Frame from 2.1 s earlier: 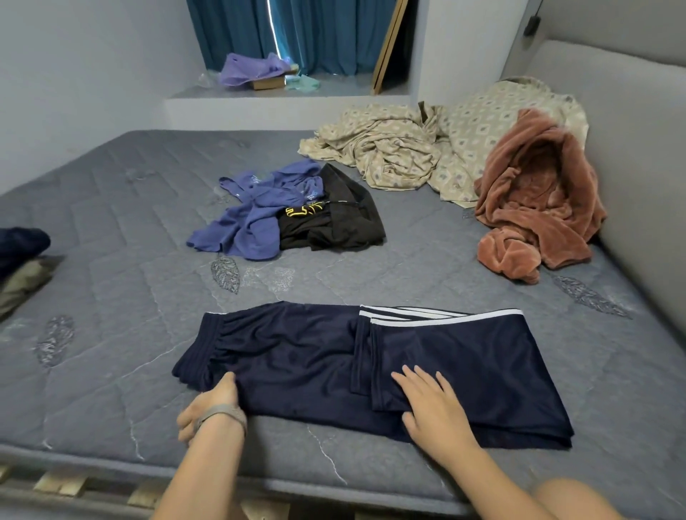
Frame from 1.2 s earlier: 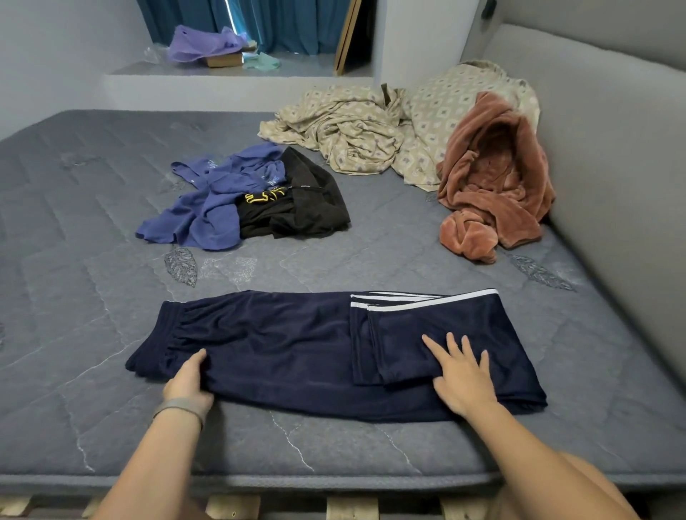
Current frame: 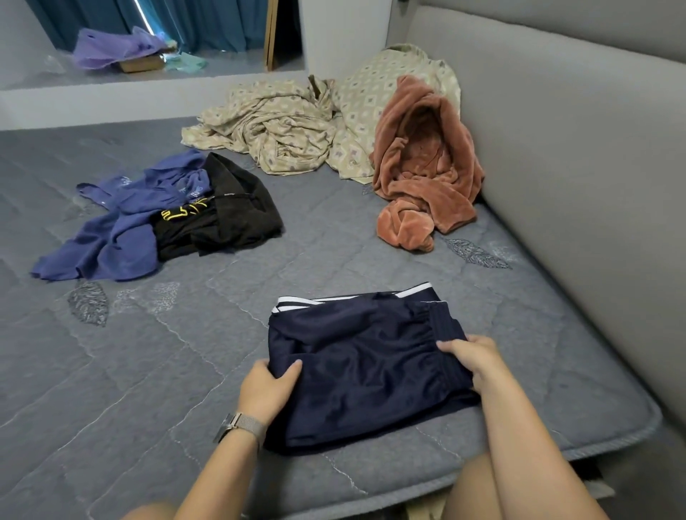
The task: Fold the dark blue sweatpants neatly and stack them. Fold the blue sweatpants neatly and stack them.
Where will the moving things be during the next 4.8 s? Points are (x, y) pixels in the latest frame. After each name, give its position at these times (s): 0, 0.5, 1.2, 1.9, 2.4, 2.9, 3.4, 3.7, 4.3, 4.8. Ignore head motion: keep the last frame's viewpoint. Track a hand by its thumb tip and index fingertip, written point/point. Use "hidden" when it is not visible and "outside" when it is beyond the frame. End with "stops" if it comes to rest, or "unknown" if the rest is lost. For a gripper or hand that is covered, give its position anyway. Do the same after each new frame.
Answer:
dark navy sweatpants with white stripes: (367, 367) (367, 363) (362, 357) (363, 367) (369, 364) (262, 324) outside outside outside outside
left hand: (300, 363)/(286, 371) (302, 315)/(282, 294) (295, 299)/(289, 296) (313, 347)/(286, 327) (310, 358)/(303, 357) (197, 324)/(196, 321) outside outside outside outside
right hand: (431, 345)/(437, 342) (349, 363)/(358, 328) (298, 423)/(267, 409) (398, 315)/(419, 288) (423, 336)/(431, 349) (310, 296)/(317, 292) outside outside outside outside

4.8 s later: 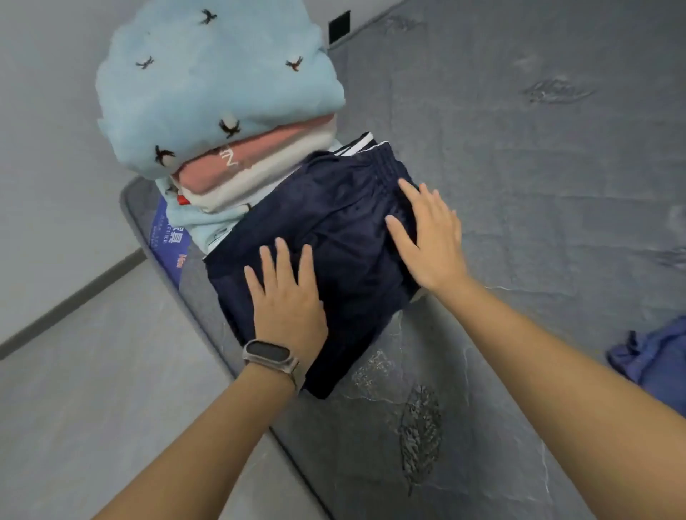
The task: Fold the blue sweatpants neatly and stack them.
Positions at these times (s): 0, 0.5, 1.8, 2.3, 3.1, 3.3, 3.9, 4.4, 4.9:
dark navy sweatpants with white stripes: (327, 257) (346, 177) stops
blue sweatpants: (656, 365) (656, 365) outside outside outside outside outside hidden hidden
left hand: (323, 305)/(306, 246) (529, 407)/(539, 383) outside outside outside outside outside unknown
right hand: (390, 215)/(403, 182) outside outside outside outside outside unknown

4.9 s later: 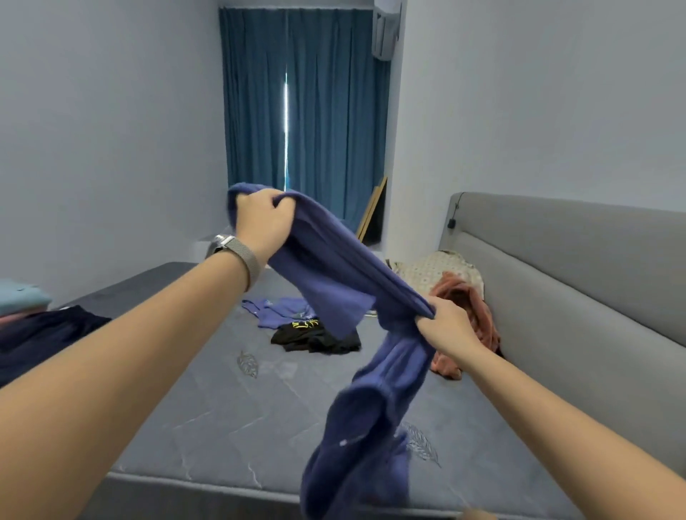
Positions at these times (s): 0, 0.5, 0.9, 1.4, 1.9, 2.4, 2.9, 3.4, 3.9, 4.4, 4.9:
blue sweatpants: (381, 332) (324, 367) (337, 385) (321, 368) (327, 387) (370, 415) (374, 425) (376, 378) (371, 380) (369, 368) (362, 368)
left hand: (286, 196)/(294, 211) (302, 265)/(286, 246) (314, 241)/(337, 224) (298, 217)/(314, 214) (270, 337)/(265, 336) (298, 328)/(342, 354) (307, 381)/(317, 380) (310, 238)/(314, 233) (310, 258)/(324, 260) (331, 306)/(334, 298) (334, 298)/(333, 298)
right hand: (426, 318)/(412, 319) (398, 253)/(397, 265) (357, 266)/(372, 233) (332, 339)/(349, 320) (397, 284)/(417, 287) (394, 296)/(429, 296) (429, 294)/(466, 293) (431, 261)/(444, 264) (418, 287)/(411, 295) (408, 292)/(430, 292) (390, 297)/(390, 301)

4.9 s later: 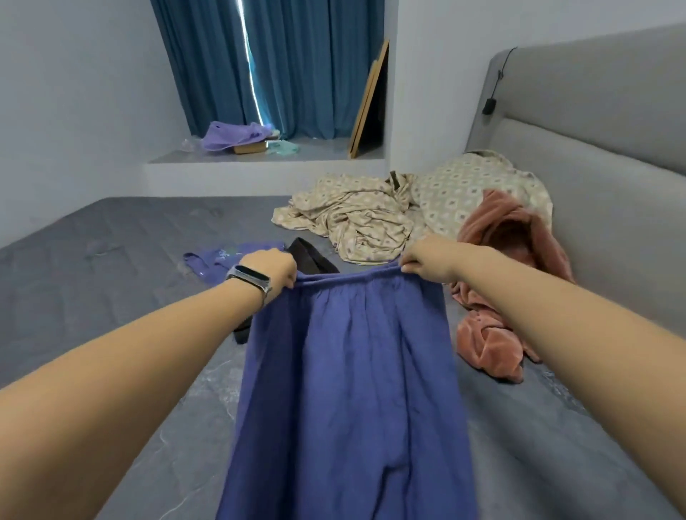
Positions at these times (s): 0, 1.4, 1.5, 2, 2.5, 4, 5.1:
blue sweatpants: (352, 413) (354, 480) (355, 495) outside outside outside outside
left hand: (291, 275)/(291, 273) (291, 466)/(299, 430) (285, 515)/(296, 465) outside outside outside outside
right hand: (402, 266)/(402, 271) (421, 453)/(424, 448) (422, 492)/(433, 463) outside outside outside outside

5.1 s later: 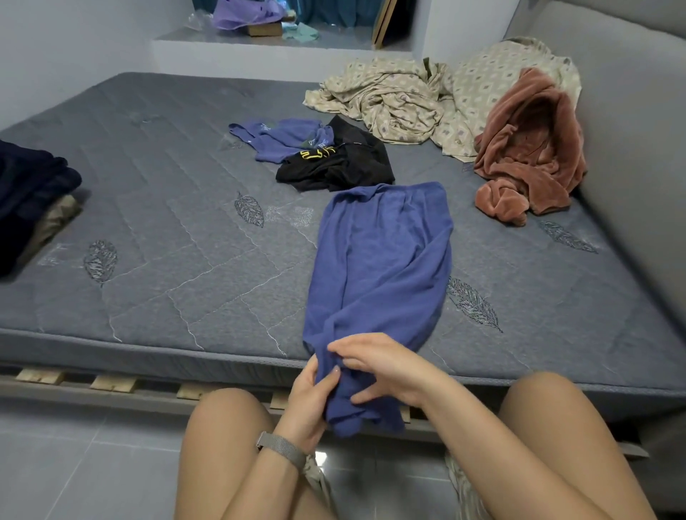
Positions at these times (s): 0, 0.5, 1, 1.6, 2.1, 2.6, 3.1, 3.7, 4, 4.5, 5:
blue sweatpants: (375, 289) (357, 293) hidden hidden hidden (347, 282) (344, 277) (401, 262) (409, 270) (417, 273) (430, 273)
left hand: (345, 368)/(344, 348) (275, 343)/(296, 329) unknown
right hand: (335, 346)/(327, 349) (432, 269)/(418, 256) unknown

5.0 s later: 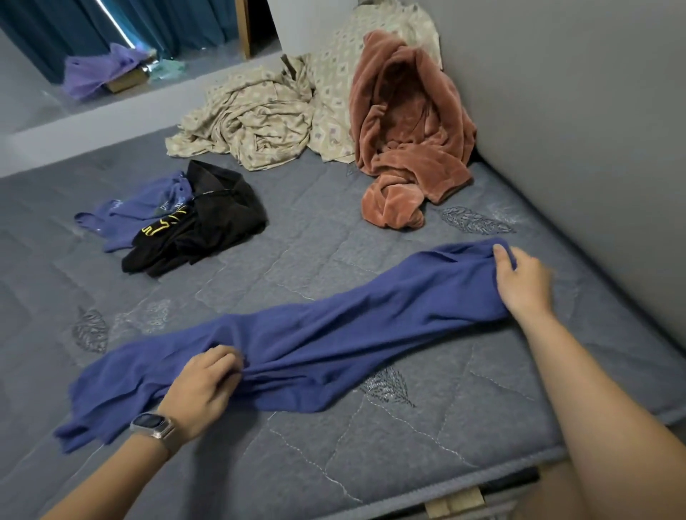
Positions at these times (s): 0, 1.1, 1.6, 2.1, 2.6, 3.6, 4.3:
blue sweatpants: (305, 352) (310, 353) (288, 361) (243, 365) (256, 363) (238, 370) (227, 379)
left hand: (240, 372)/(241, 376) (357, 389)/(364, 355) (173, 418)/(169, 427) (112, 399)/(97, 399) (121, 364)/(125, 398) (158, 386)/(150, 377) (101, 412)/(79, 435)
right hand: (498, 248)/(499, 264) (449, 302)/(487, 294) (434, 233)/(440, 242) (235, 424)/(228, 358) (265, 431)/(255, 367) (220, 411)/(243, 367) (205, 363)/(231, 364)

